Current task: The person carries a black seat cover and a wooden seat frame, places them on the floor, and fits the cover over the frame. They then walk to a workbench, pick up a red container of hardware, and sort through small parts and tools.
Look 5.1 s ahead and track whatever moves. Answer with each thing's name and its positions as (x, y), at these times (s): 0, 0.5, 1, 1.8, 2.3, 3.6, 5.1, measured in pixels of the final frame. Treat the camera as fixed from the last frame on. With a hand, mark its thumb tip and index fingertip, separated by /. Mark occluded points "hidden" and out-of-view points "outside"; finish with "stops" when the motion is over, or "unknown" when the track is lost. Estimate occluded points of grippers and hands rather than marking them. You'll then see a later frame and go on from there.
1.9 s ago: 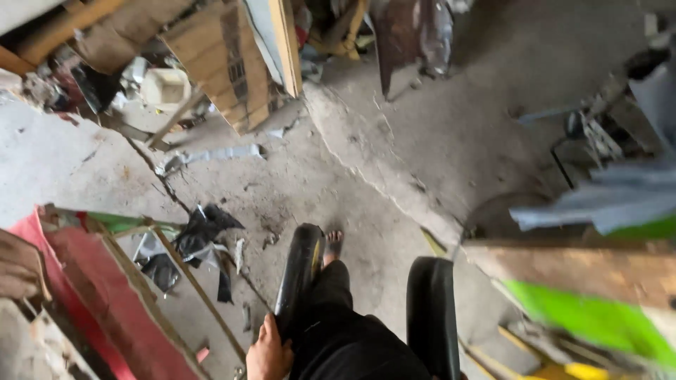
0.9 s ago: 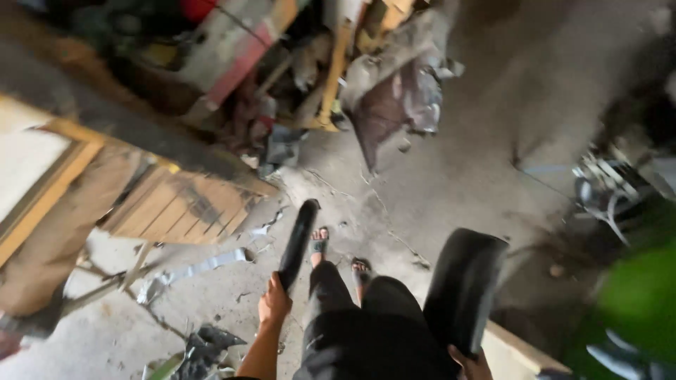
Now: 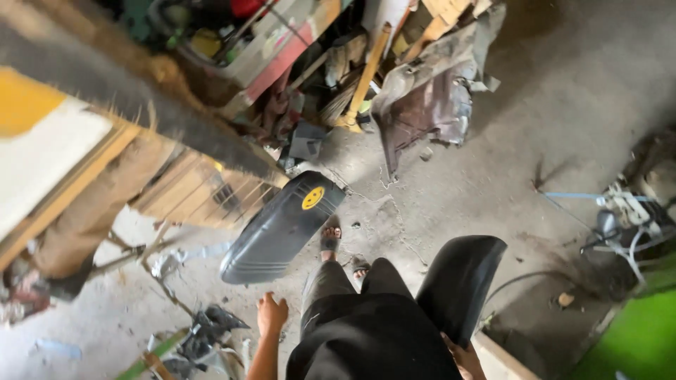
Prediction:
plain black seat pad with wooden backing: (458, 296) (439, 306) (398, 357) outside outside outside (375, 366)
left hand: (282, 299)/(273, 292) (325, 369)/(314, 361) outside outside outside outside outside
right hand: (443, 330)/(451, 336) (451, 341)/(457, 314) outside outside outside outside (391, 365)/(399, 349)

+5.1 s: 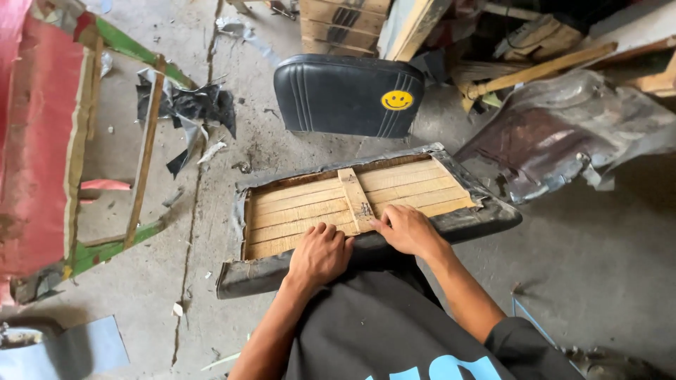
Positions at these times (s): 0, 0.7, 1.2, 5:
plain black seat pad with wooden backing: (359, 213) (367, 207) (377, 207) (342, 125)
left hand: (354, 241)/(338, 245) (277, 298)/(271, 292) unknown
right hand: (373, 223)/(384, 224) (360, 240)/(367, 206) (376, 228)/(385, 202) (358, 217)/(361, 213)

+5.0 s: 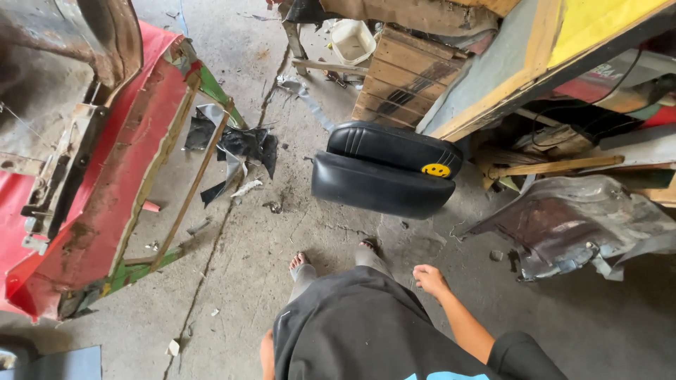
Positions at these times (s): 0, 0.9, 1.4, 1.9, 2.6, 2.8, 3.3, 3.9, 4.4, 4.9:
right hand: (414, 273)/(414, 269) (344, 226)/(340, 226) (310, 84)/(313, 84) (322, 72)/(325, 81) (336, 37)/(337, 45) (316, 46)/(320, 55) (248, 84)/(260, 68) (155, 223)/(156, 213) (43, 333)/(41, 330) outside

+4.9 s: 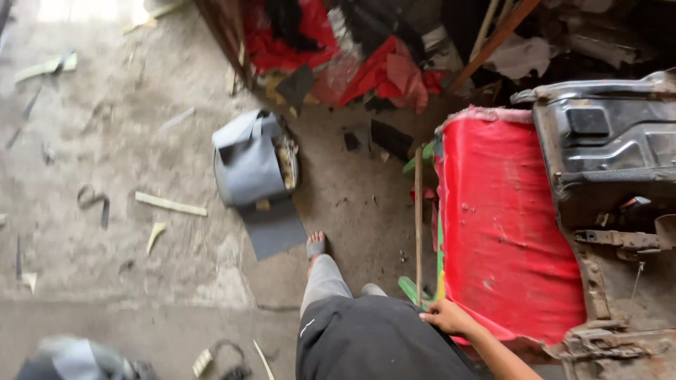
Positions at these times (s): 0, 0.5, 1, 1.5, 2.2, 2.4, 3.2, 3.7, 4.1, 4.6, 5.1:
left hand: (306, 366)/(308, 367) (235, 152)/(236, 158) (267, 143)/(266, 150) outside outside outside outside outside outside outside outside
right hand: (419, 316)/(428, 323) (397, 230)/(396, 240) (407, 93)/(409, 106) outside outside outside outside outside outside outside outside

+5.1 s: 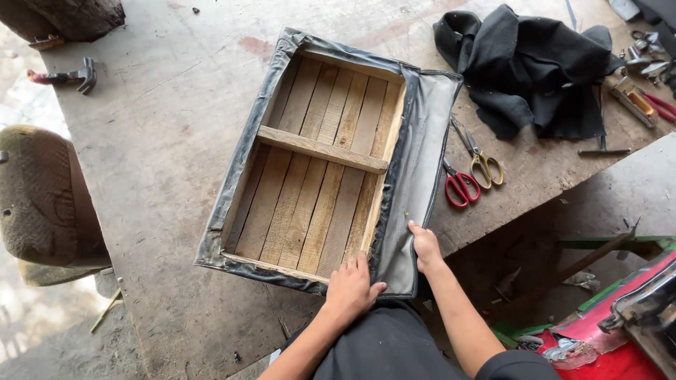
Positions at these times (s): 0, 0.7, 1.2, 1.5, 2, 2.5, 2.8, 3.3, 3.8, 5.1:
thick black seat with wooden box frame: (322, 164) (319, 204) (334, 206) (312, 199) (326, 193) (398, 309) outside outside outside outside
left hand: (385, 283)/(361, 252) (282, 328)/(280, 300) (385, 284)/(376, 252) (369, 248)/(369, 229) (371, 246)/(364, 238) (392, 305)/(376, 273) outside outside outside outside
right hand: (410, 221)/(408, 226) (370, 297)/(365, 297) (419, 274)/(416, 270) (441, 311)/(440, 310) outside unknown

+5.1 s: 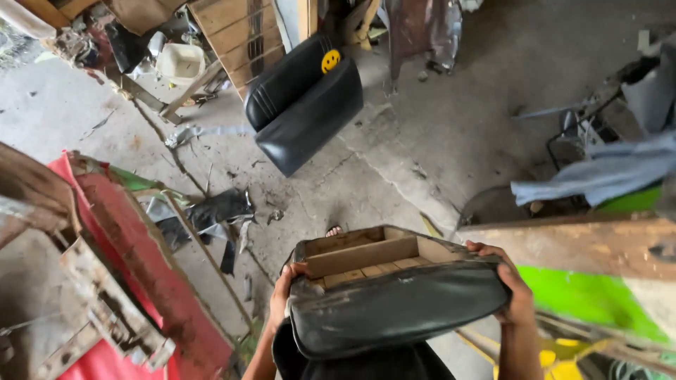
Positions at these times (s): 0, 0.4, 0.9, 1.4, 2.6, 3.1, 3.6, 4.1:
thick black seat with wooden box frame: (391, 290) (382, 176) (367, 85) (367, 42) (383, 53) (383, 56) (382, 60) (399, 63)
left hand: (286, 270)/(310, 282) (290, 166)/(312, 174) (298, 103)/(315, 103) (314, 66)/(323, 66) (391, 52)/(372, 57) (390, 66)/(374, 64) (387, 79)/(370, 78) (396, 94)/(383, 92)
right hand: (506, 274)/(484, 262) (475, 150)/(464, 149) (427, 33)/(421, 37) outside (425, 16)/(434, 19) (422, 17)/(431, 20) (419, 24)/(427, 28) (441, 33)/(450, 34)

